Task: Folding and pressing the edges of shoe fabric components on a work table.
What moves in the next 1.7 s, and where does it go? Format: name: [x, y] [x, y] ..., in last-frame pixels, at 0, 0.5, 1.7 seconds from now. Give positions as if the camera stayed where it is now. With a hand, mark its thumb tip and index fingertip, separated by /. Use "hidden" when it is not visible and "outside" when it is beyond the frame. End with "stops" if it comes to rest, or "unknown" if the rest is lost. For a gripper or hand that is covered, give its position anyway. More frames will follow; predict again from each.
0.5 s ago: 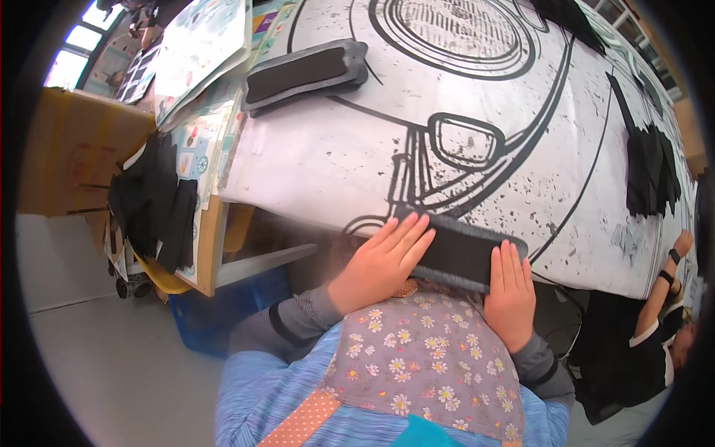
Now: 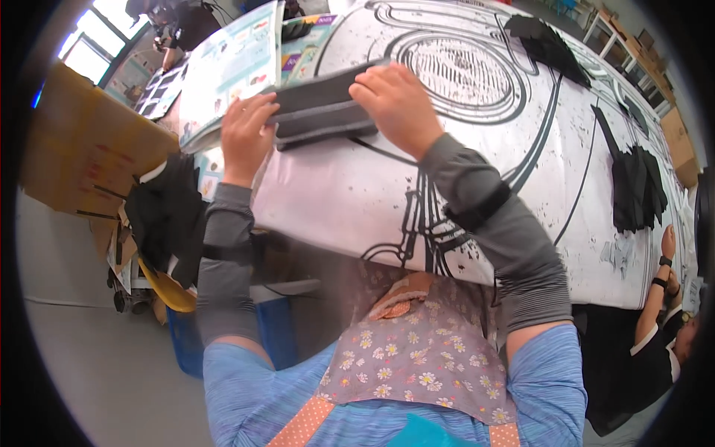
black fabric shoe piece with gray edges: [324, 92] [336, 114] [286, 118]
stack of gray-edged black fabric pieces: [325, 126] [334, 127] [283, 126]
left hand: [267, 126]/[277, 111] [322, 112]/[316, 85] [271, 130]/[270, 109]
right hand: [371, 106]/[360, 99] [404, 161]/[389, 145] [478, 252]/[475, 247]

